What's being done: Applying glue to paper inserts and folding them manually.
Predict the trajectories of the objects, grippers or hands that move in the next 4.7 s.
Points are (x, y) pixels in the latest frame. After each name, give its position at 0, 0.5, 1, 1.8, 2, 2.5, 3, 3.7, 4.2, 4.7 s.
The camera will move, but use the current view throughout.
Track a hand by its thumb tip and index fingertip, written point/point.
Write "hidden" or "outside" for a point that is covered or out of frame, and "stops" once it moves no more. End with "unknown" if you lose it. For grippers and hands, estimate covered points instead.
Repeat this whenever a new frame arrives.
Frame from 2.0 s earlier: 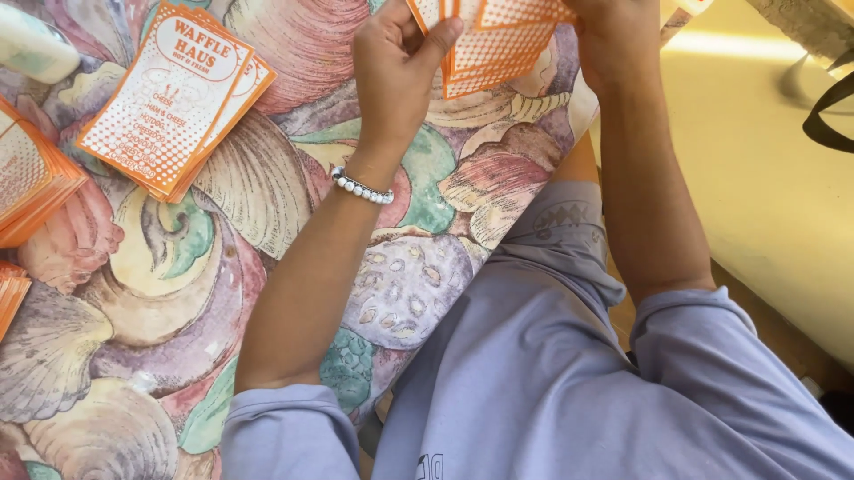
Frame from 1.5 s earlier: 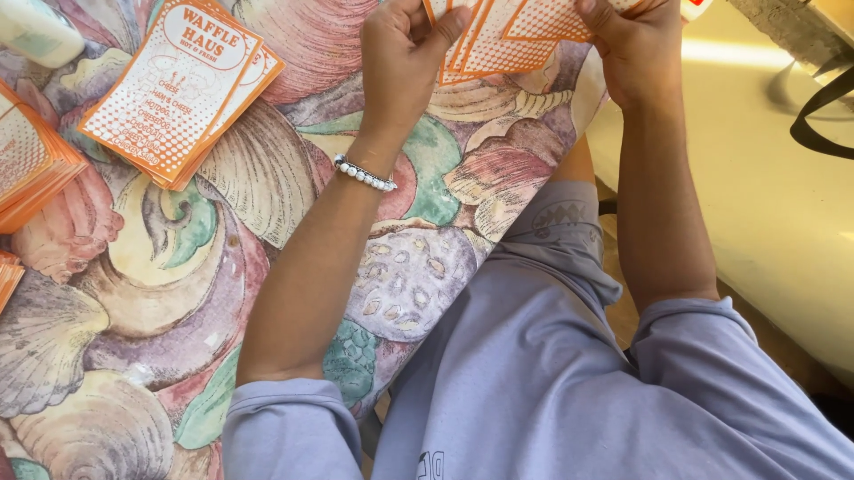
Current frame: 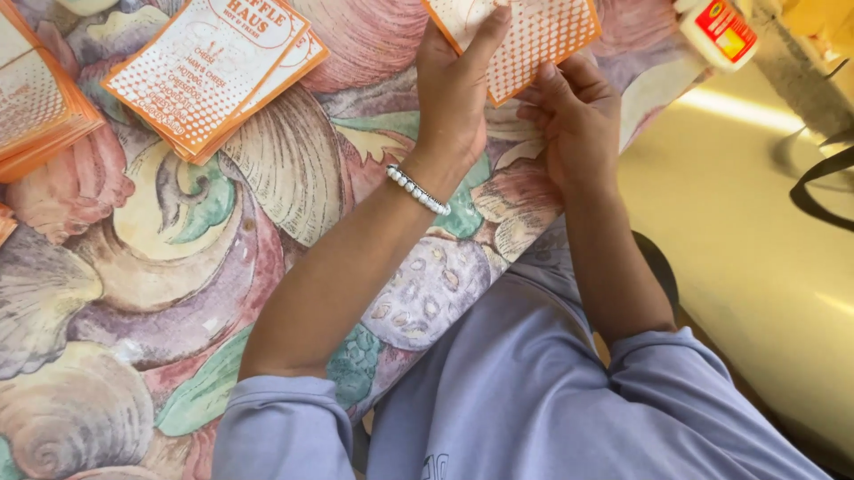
orange-and-white Waffle Haus paper sleeve: hidden hidden hidden hidden hidden hidden (233, 224) (217, 283) (215, 291) (215, 291)
orange-and-white Waffle Haus paper sleeve: hidden hidden hidden hidden (173, 79) (268, 168) (342, 169) (366, 139) (378, 134) (358, 146)
left hand: (505, 12)/outside (329, 76)/(260, 11) (238, 156)/(148, 89) (221, 132)/(139, 84) (223, 141)/(93, 73) (245, 217)/(240, 195) (285, 249)/(254, 232) (321, 308)/(296, 251) (319, 308)/(314, 250) (282, 290)/(276, 276)

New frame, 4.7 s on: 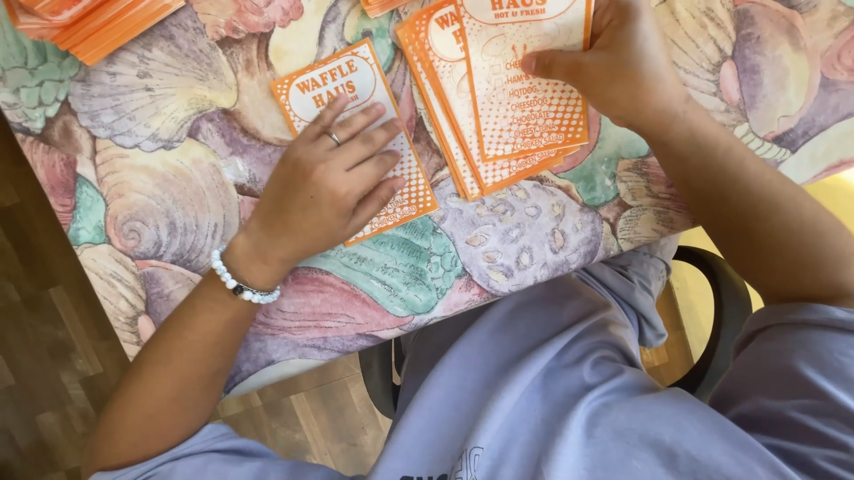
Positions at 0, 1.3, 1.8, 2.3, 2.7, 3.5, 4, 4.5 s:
orange-and-white Waffle Haus paper sleeve: hidden hidden hidden (776, 59) (783, 47) (790, 33) (837, 26) (852, 38)
orange-and-white Waffle Haus paper sleeve: (530, 64) hidden hidden (832, 19) (852, 13) (598, 231) (576, 231) (574, 229)
left hand: (404, 174)/(401, 159) (511, 214)/(526, 163) (537, 206)/(568, 149) (534, 208)/(558, 153) (542, 196)/(557, 136) (590, 200)/(582, 196) (566, 203)/(521, 211) (565, 203)/(526, 209)

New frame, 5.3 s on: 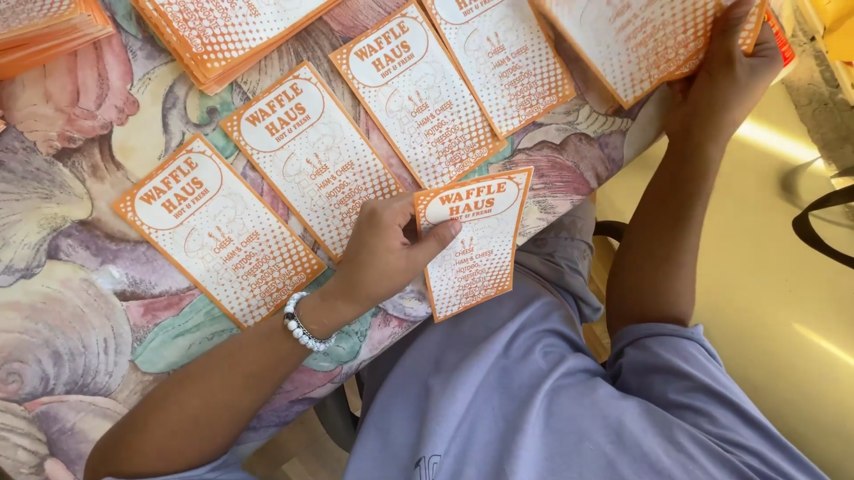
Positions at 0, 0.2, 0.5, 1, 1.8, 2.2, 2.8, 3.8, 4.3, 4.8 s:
orange-and-white Waffle Haus paper sleeve: (621, 33) (656, 29) (601, 39) (601, 39) (620, 35) (605, 22) (623, 7) (602, 89) (592, 94) (572, 117)
orange-and-white Waffle Haus paper sleeve: (472, 243) (473, 243) (460, 221) (428, 222) (217, 22) hidden hidden hidden hidden hidden
orange-and-white Waffle Haus paper sleeve: (674, 20) (689, 26) (775, 33) (468, 140) (209, 13) (239, 28) (283, 49) stops
white glue bottle with red tip: (781, 47) (781, 47) (781, 47) (781, 47) (781, 47) (781, 47) (781, 47) (781, 47) (781, 47) (748, 95)
left hand: (457, 224)/(443, 229) (456, 224)/(443, 232) (437, 206)/(428, 219) (416, 187)/(420, 168) outside unknown
right hand: outside/(730, 58) (823, 11)/outside (824, 21)/(818, 27) (513, 183)/(572, 118) (595, 65)/(623, 15) (650, 47)/(685, 23) (671, 32)/(678, 31) (649, 161)/(623, 98) (703, 95)/(714, 75) unknown

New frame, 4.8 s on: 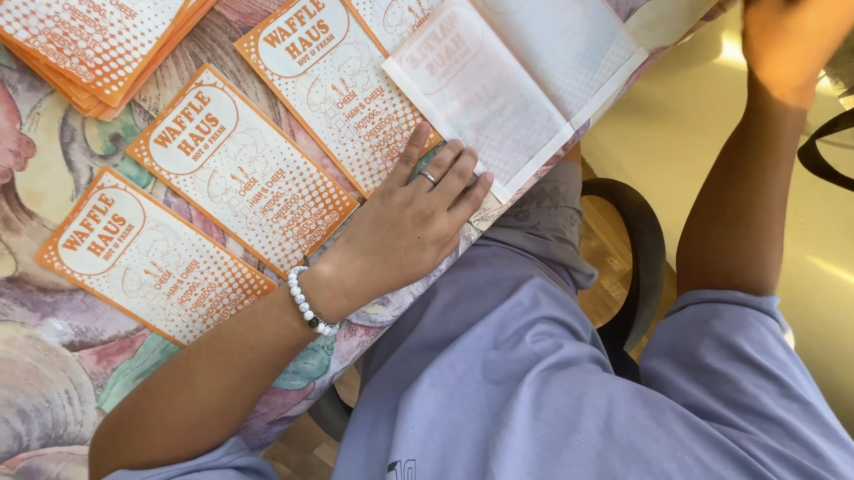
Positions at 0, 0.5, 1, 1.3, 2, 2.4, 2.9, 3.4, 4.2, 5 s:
orange-and-white Waffle Haus paper sleeve: (518, 73) (515, 72) (519, 89) (521, 100) (512, 108) (510, 115) stops
white glue bottle with red tip: (712, 17) (674, 83) (637, 150) (613, 155) (636, 144) (640, 147) (646, 145) (609, 178) (653, 147) (665, 137)

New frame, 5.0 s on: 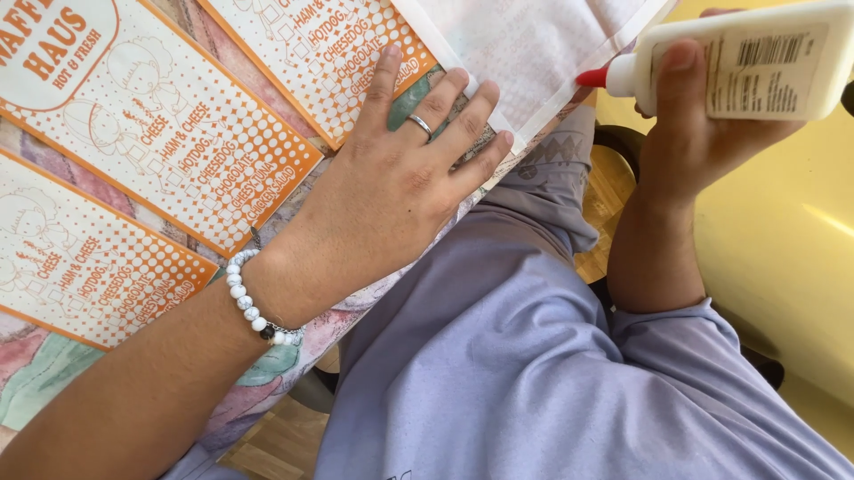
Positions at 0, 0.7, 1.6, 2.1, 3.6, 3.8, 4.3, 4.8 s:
orange-and-white Waffle Haus paper sleeve: (547, 27) (543, 31) (410, 44) (419, 61) (451, 88) (455, 83) stops
white glue bottle with red tip: (734, 64) (784, 45) (772, 100) (582, 168) (641, 139) (694, 77) (702, 67) (700, 72)
left hand: (465, 181)/(502, 136) (463, 179)/(493, 122) (441, 157)/(471, 104) (422, 193)/(431, 121) (412, 161)/(425, 140) (398, 168)/(423, 142) (404, 165)/(425, 139) (405, 161)/(427, 134)
right hand: (696, 39)/(792, 47) (796, 7)/(778, 36) (741, 89)/(798, 78) (524, 164)/(556, 131) (588, 116)/(632, 108) (676, 46)/(689, 65) (695, 39)/(694, 53) (699, 43)/(703, 58)

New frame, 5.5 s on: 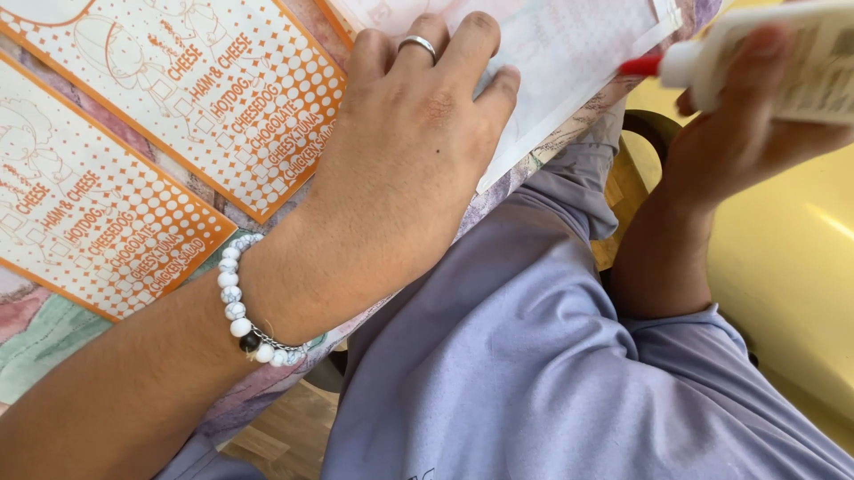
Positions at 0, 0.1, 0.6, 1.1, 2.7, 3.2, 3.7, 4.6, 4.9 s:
orange-and-white Waffle Haus paper sleeve: (534, 37) (528, 35) (526, 28) (525, 38) (465, 2) (622, 61) (590, 77) (730, 141) (741, 140)
white glue bottle with red tip: (774, 64) (804, 33) (817, 41) (622, 172) hidden hidden hidden hidden hidden
left hand: (462, 123)/(488, 96) (464, 124)/(492, 90) (467, 174)/(500, 73) (468, 161)/(492, 81) outside (526, 79)/(516, 90) (562, 140)/(535, 158) (714, 128)/(712, 50) (703, 100)/(703, 57)
right hand: (772, 29)/(801, 45) outside/(801, 30) (838, 16)/(808, 50) (560, 172)/(599, 138) unknown

